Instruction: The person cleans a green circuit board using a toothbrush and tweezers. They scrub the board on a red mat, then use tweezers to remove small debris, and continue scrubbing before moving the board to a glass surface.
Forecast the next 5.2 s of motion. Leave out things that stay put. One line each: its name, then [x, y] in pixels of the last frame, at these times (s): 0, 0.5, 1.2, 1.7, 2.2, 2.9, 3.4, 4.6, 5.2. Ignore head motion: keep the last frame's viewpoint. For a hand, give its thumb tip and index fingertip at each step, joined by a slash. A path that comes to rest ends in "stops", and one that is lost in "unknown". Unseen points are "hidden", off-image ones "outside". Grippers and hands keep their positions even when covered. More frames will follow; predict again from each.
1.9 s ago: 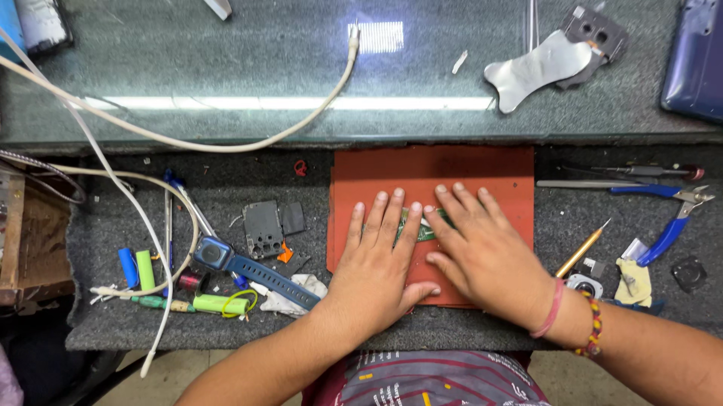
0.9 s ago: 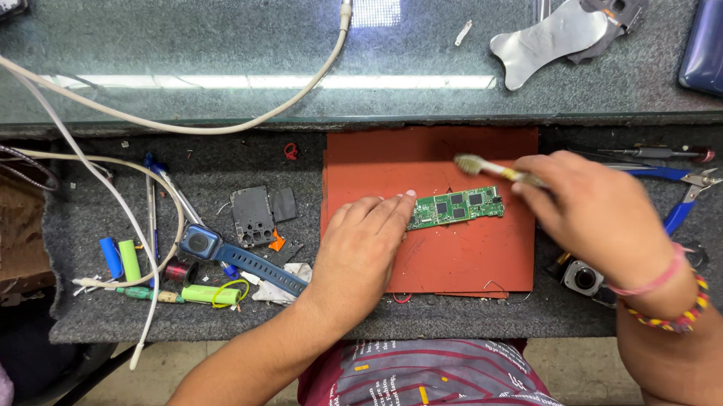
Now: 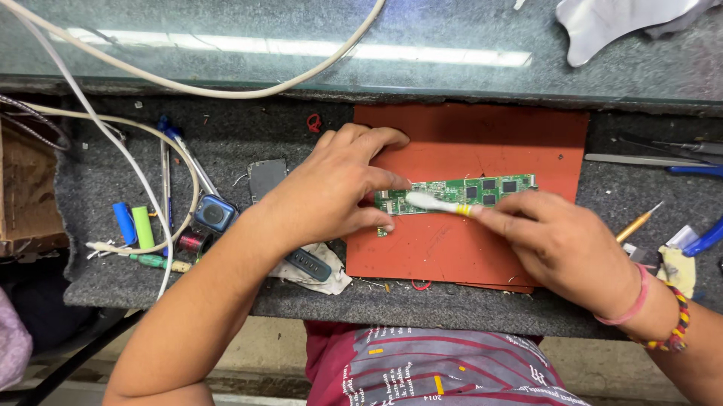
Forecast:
green circuit board: [454, 194] [463, 189] [460, 191] [458, 193] [460, 192] [461, 189] [462, 190] [467, 178] [459, 180]
white and yellow toothbrush: [479, 213] [472, 225] [475, 216] [510, 211] [486, 211] [482, 206] [517, 205] [509, 240] [525, 220]
left hand: [388, 230]/[406, 187] [383, 232]/[409, 185] [381, 232]/[404, 188] [382, 232]/[404, 187] [384, 234]/[406, 188] [384, 230]/[405, 184] [383, 229]/[402, 188] [394, 182]/[408, 159] [402, 216]/[414, 179]
right hand: [512, 238]/[474, 214] [510, 252]/[470, 226] [515, 239]/[478, 217] [536, 234]/[497, 208] [527, 236]/[489, 214] [526, 230]/[492, 208] [535, 223]/[498, 202] [522, 258]/[516, 231] [545, 235]/[524, 216]

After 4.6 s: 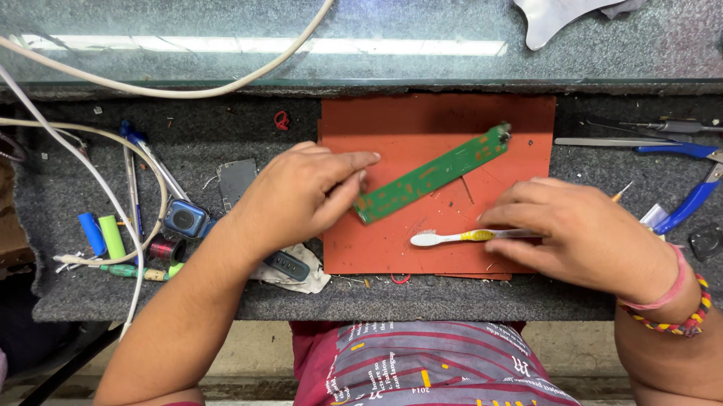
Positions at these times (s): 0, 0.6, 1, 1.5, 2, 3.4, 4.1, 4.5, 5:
green circuit board: [433, 175] [426, 178] [434, 183] [426, 189] [424, 192] [418, 191] stops
white and yellow toothbrush: [480, 235] [496, 214] [606, 154] [502, 188] [468, 198] [448, 202] [442, 218] [443, 186] [443, 204]
left hand: [362, 182]/[375, 158] [373, 216]/[382, 178] [374, 199]/[382, 193] [383, 224]/[390, 187] [372, 220]/[371, 185] [370, 222]/[367, 187] [341, 229]/[372, 167] [343, 227]/[377, 158] [342, 228]/[374, 156]
right hand: [494, 252]/[486, 226] [516, 228]/[495, 209] [622, 164]/[613, 140] [523, 214]/[494, 193] [499, 221]/[465, 201] [481, 225]/[438, 205] [475, 235]/[428, 218] [471, 209]/[431, 189] [473, 227]/[426, 206]

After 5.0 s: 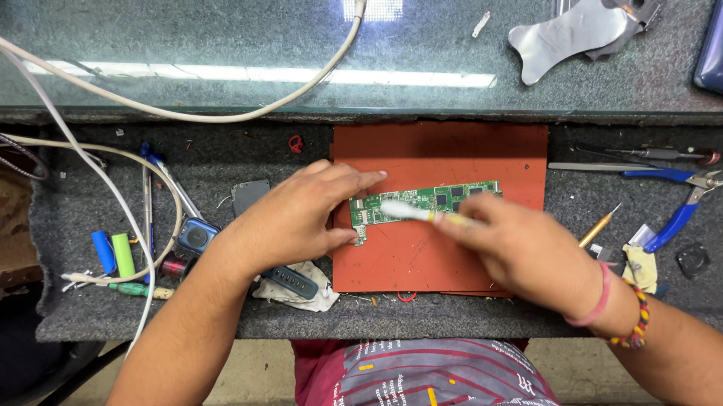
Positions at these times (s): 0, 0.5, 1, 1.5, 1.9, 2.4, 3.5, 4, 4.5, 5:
green circuit board: [425, 204] [424, 203] [423, 204] [422, 204] [425, 182] [426, 182] [405, 184] [405, 184] [412, 182] [417, 176]
white and yellow toothbrush: [445, 220] [441, 222] [435, 231] [463, 232] [453, 199] [485, 165] [443, 217] [441, 226] [466, 188] [445, 229]
left hand: [350, 241]/[383, 174] [351, 242]/[384, 179] [350, 242]/[385, 181] [348, 244]/[381, 182] [354, 237]/[376, 195] [361, 232]/[379, 195] [356, 257]/[356, 224] [346, 254]/[361, 222] [356, 252]/[369, 220] [370, 235]/[375, 200]
right hand: [474, 242]/[430, 221] [467, 245]/[428, 221] [464, 251]/[424, 228] [482, 247]/[462, 224] [471, 217]/[460, 190] [498, 187]/[496, 160] [480, 246]/[437, 212] [476, 254]/[434, 217] [489, 224]/[457, 190] [484, 252]/[442, 223]

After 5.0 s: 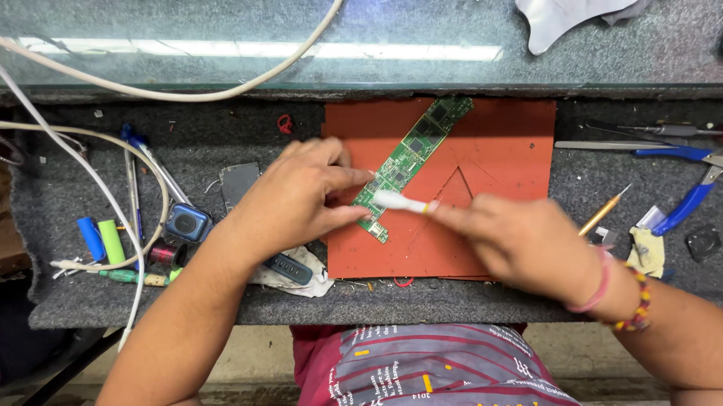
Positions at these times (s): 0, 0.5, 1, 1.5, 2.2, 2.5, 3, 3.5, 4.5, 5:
white and yellow toothbrush: [441, 211] [444, 220] [411, 218] [428, 225] [430, 221] [429, 222] [416, 213] [420, 214] [433, 213] [441, 188]
left hand: [362, 219]/[367, 183] [370, 237]/[373, 173] [365, 236]/[370, 172] [366, 239]/[382, 153] [365, 239]/[377, 149] [366, 240]/[377, 149] [364, 239]/[378, 149] [363, 239]/[379, 152] [361, 237]/[384, 158] [375, 236]/[377, 149]
right hand: [482, 234]/[437, 205] [475, 245]/[426, 214] [451, 249]/[408, 213] [458, 251]/[405, 216] [452, 250]/[400, 211] [459, 248]/[405, 217] [454, 241]/[408, 209] [468, 238]/[415, 210] [471, 230]/[427, 208] [480, 212]/[433, 187]

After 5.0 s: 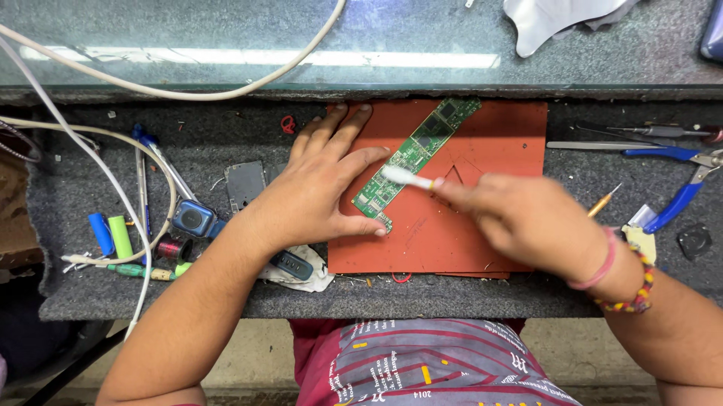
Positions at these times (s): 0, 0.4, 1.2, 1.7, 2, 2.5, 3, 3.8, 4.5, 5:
green circuit board: [413, 155] [412, 156] [420, 150] [430, 148] [434, 156] [427, 187] [425, 188] stops
white and yellow toothbrush: [445, 188] [429, 207] [472, 159] [456, 175] [454, 180] [476, 198] [446, 194] [455, 190] [456, 187] [471, 190]
left hand: [381, 234]/[383, 150] [375, 233]/[386, 145] [363, 204]/[385, 148] [392, 200]/[391, 154] [387, 201]/[391, 161] [374, 207]/[380, 171] [373, 208]/[375, 174] stops
right hand: [482, 212]/[437, 187] [473, 223]/[429, 200] [494, 188]/[472, 156] [473, 204]/[447, 165] [474, 208]/[447, 172] [503, 225]/[469, 198] [475, 213]/[441, 187] [485, 218]/[445, 189] [488, 212]/[443, 183] [492, 215]/[451, 187]

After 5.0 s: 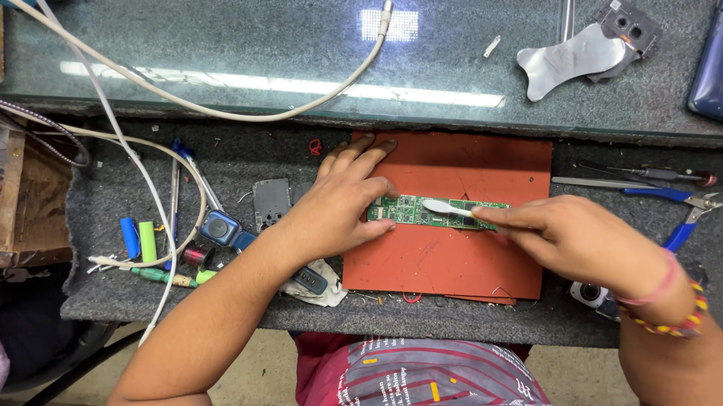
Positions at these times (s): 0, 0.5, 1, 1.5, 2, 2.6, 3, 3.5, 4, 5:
green circuit board: [437, 212] [437, 212] [433, 212] [433, 208] [432, 209] [432, 210] [432, 209] [424, 203] [408, 197] [406, 198]
white and yellow toothbrush: [483, 214] [466, 216] [484, 201] [490, 223] [486, 223] [501, 228] [510, 207] [521, 178] [506, 193] [477, 227]
left hand: [389, 227]/[391, 196] [388, 227]/[390, 196] [386, 225]/[383, 193] [381, 225]/[378, 191] [382, 225]/[378, 192] [382, 226]/[379, 193] [380, 226]/[378, 190] [412, 239]/[423, 209] [397, 216]/[394, 205] [404, 221]/[402, 201]
right hand: [503, 239]/[465, 211] [497, 238]/[463, 210] [515, 228]/[490, 203] [510, 246]/[476, 221] [510, 244]/[474, 219] [512, 243]/[478, 221] [530, 223]/[503, 199] [534, 194]/[530, 172] [530, 217]/[513, 192] [503, 251]/[467, 226]

